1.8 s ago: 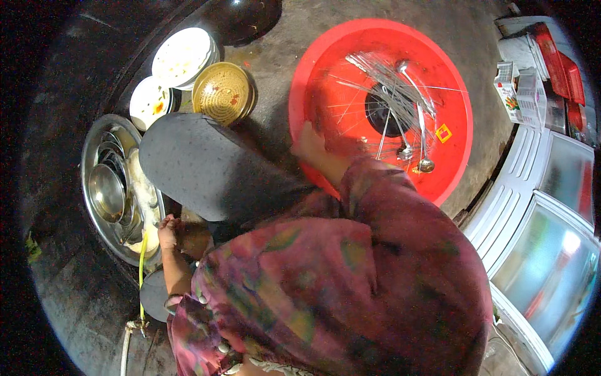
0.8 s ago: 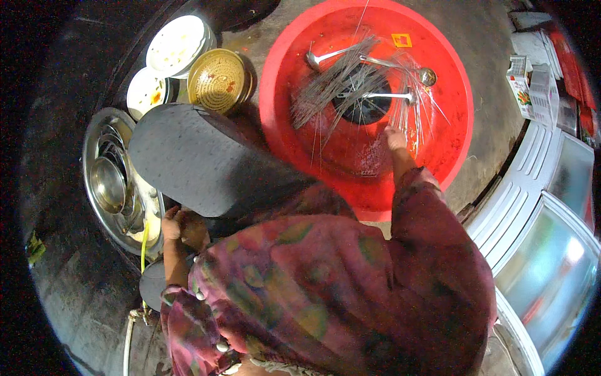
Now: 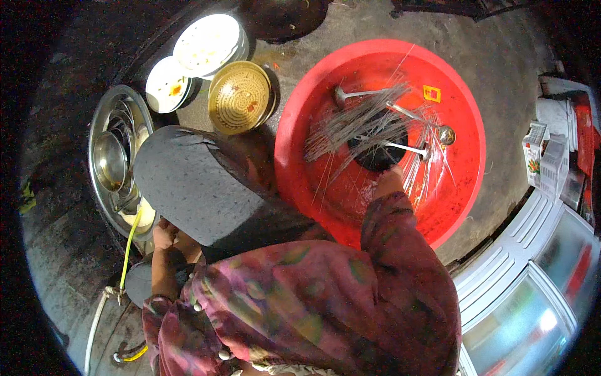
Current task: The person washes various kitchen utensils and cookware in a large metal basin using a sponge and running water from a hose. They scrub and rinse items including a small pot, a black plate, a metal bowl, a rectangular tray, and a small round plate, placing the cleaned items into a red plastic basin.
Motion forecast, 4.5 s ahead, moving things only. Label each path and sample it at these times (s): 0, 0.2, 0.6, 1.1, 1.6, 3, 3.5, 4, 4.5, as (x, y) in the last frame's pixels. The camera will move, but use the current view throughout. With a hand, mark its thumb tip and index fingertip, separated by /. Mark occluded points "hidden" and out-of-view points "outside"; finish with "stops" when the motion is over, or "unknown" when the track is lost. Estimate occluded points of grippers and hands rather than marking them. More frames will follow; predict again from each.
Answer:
round black plate: (377, 145) (396, 148) (378, 127) (371, 176) (339, 298) (120, 284) (117, 272) (117, 268) (127, 247)
left hand: (173, 223)/(174, 219) (174, 210)/(174, 200) (171, 222)/(172, 216) (176, 212)/(176, 207) (173, 198)/(175, 194) (136, 298)/(131, 298) (133, 290)/(127, 290) (131, 286)/(126, 285) (137, 242)/(137, 241)
right hand: (394, 161)/(391, 161) (403, 162)/(399, 161) (390, 146)/(385, 145) (392, 149)/(393, 145) (413, 174)/(419, 164) (121, 120)/(109, 114) (124, 153)/(116, 150) (132, 145)/(126, 139) (131, 153)/(125, 146)

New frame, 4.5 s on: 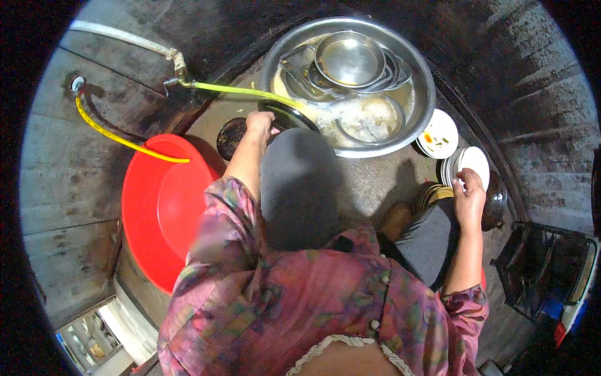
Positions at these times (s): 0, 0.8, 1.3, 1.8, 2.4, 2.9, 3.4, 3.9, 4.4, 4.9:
shiny steel ladle: (456, 315) (456, 315) (456, 315) (456, 315) (456, 315) (454, 295) (440, 288) (446, 296) (457, 285) (452, 264)
left hand: (273, 115)/(271, 114) (299, 76)/(301, 81) (379, 94)/(377, 94) (341, 102)/(344, 99) (344, 102)/(348, 98) (327, 107)/(331, 103) (319, 109)/(320, 103) (298, 115)/(300, 109) (306, 121)/(308, 114) (295, 125)/(295, 116)
right hand: (458, 182)/(462, 176) (467, 262)/(472, 263) (413, 251)/(424, 259) (372, 303)/(386, 299) (405, 282)/(415, 277) (435, 290)/(430, 287) (425, 283)/(427, 285) (438, 292)/(435, 294) (449, 278)/(449, 276) (439, 260)/(436, 259)

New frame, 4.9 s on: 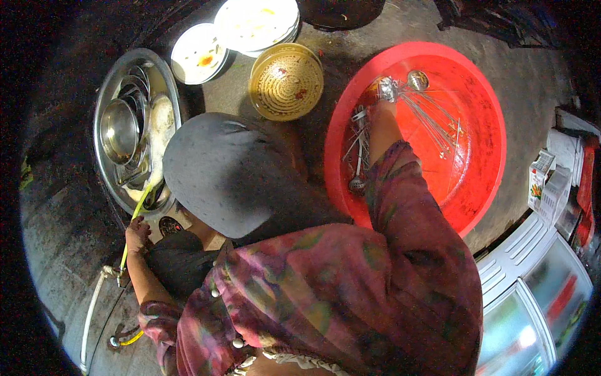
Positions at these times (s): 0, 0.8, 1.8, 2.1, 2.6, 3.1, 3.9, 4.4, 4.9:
shiny steel ladle: (386, 91) (397, 95) (459, 137) (467, 147) (446, 159) (356, 155) (357, 145) (416, 154) (456, 141)
steel ladle with stained bowl: (410, 85) (420, 89) (471, 103) (485, 125) (448, 130) (361, 127) (374, 121) (414, 119) (465, 100)
small steel ladle: (359, 169) (359, 169) (359, 169) (359, 169) (359, 169) (359, 169) (356, 175) (404, 176) (438, 171)
left hand: (146, 223)/(143, 215) (151, 209)/(149, 200) (146, 207)/(145, 198) (146, 214)/(145, 204) stops
right hand: (383, 94)/(379, 96) (387, 102)/(385, 102) (452, 130)/(451, 131) (461, 150)/(462, 153) (426, 164)/(423, 163) (357, 164)/(356, 162) (358, 159)/(359, 150) (406, 166)/(410, 160) (446, 151)/(448, 146)

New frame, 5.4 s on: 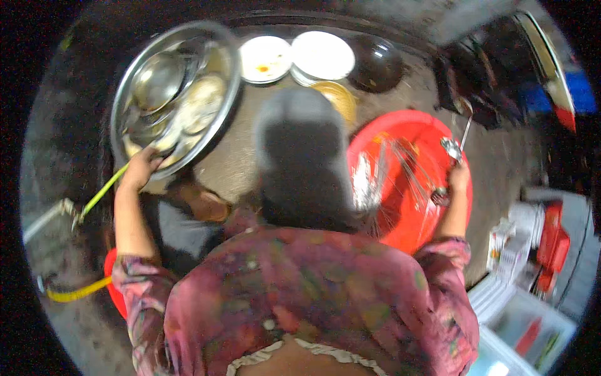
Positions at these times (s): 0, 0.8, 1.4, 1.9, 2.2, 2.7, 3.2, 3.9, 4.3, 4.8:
shiny steel ladle: (453, 150) (212, 66) (175, 89) stops
steel ladle with stained bowl: (464, 120) (177, 99) hidden hidden hidden hidden hidden hidden hidden hidden
steel bowl with burnt residue: (202, 103) (202, 103) (202, 103) (202, 103) (202, 103) (202, 103) (202, 103) (202, 103) (194, 117) (129, 136)
white dishcloth: hidden hidden hidden hidden hidden hidden hidden (196, 118) (185, 124) (165, 116)
left hand: (156, 163)/(154, 155) (160, 176)/(158, 164) (149, 179)/(146, 168) (162, 151)/(160, 146) (148, 157)/(149, 150) (141, 168)/(140, 159) (117, 171)/(114, 166) (115, 174)/(114, 168) (122, 168)/(121, 165) (106, 153)/(121, 154)
right hand: (453, 161)/(451, 159) (205, 59)/(207, 60) (207, 69)/(209, 62) (222, 94)/(222, 89) (208, 93)/(207, 91) (198, 124)/(198, 119) (194, 117)/(198, 107) (205, 142)/(195, 129) (191, 140)/(192, 135) (131, 126)/(130, 126)

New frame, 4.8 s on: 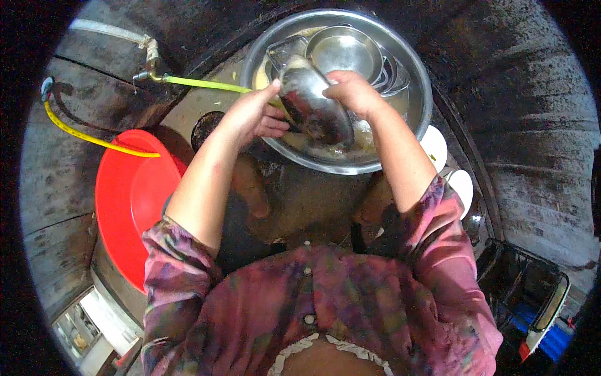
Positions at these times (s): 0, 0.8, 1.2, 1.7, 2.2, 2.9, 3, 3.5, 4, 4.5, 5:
steel bowl with burnt residue: (315, 102) (332, 97) (300, 88) (319, 105) (327, 116) (247, 103) (219, 116) (199, 137) (213, 131) (210, 133) (209, 126)
white dishcloth: (336, 107) (343, 65) (375, 62) (430, 75) (450, 109) (445, 107) (441, 106) (427, 102) (423, 112) (360, 131) (293, 126)
left hand: (279, 84)/(280, 96) (302, 124)/(304, 110) (278, 110)/(273, 92) (290, 116)/(287, 90) (302, 124)/(298, 108) (200, 117)/(208, 111) (179, 137)/(186, 131) (191, 166)/(196, 164) (207, 154)/(209, 154) (213, 157)/(215, 159) (264, 119)/(268, 126)
right hand: (325, 95)/(321, 91) (352, 86)/(344, 74) (383, 73)/(381, 60) (439, 82)/(440, 70) (462, 119)/(466, 106) (455, 114)/(456, 103) (452, 111)/(452, 100) (439, 109)/(439, 98) (432, 118)/(431, 106) (364, 127)/(359, 119) (301, 132)/(301, 129)

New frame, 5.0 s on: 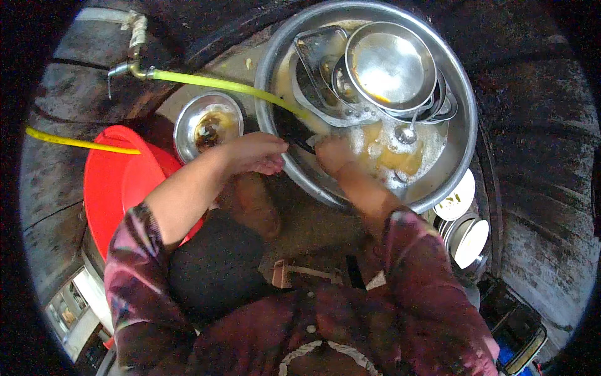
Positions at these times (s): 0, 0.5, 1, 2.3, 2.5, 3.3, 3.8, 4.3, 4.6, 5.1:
round black plate: (299, 132) (312, 146) (316, 143) (314, 134) (331, 129) (339, 144) (323, 120) (316, 119) (320, 133) (301, 111)
white dishcloth: (316, 142) (310, 160) (356, 152) (348, 144) (309, 112) (367, 177) (357, 153) (300, 121) (337, 94) (317, 151)
left hand: (284, 140)/(287, 147) (296, 146)/(298, 139) (295, 147)/(304, 123) (291, 144)/(298, 116) (299, 147)/(308, 121) (306, 164)/(324, 127) (298, 136)/(308, 121) (295, 136)/(303, 118) (300, 143)/(311, 120) (279, 131)/(289, 109)
right hand: (325, 150)/(325, 147) (329, 165)/(335, 161) (355, 144)/(356, 141) (349, 145)/(348, 137) (315, 140)/(310, 120) (367, 155)/(363, 151) (355, 151)/(356, 147) (306, 150)/(312, 133) (347, 111)/(348, 107) (323, 172)/(323, 164)

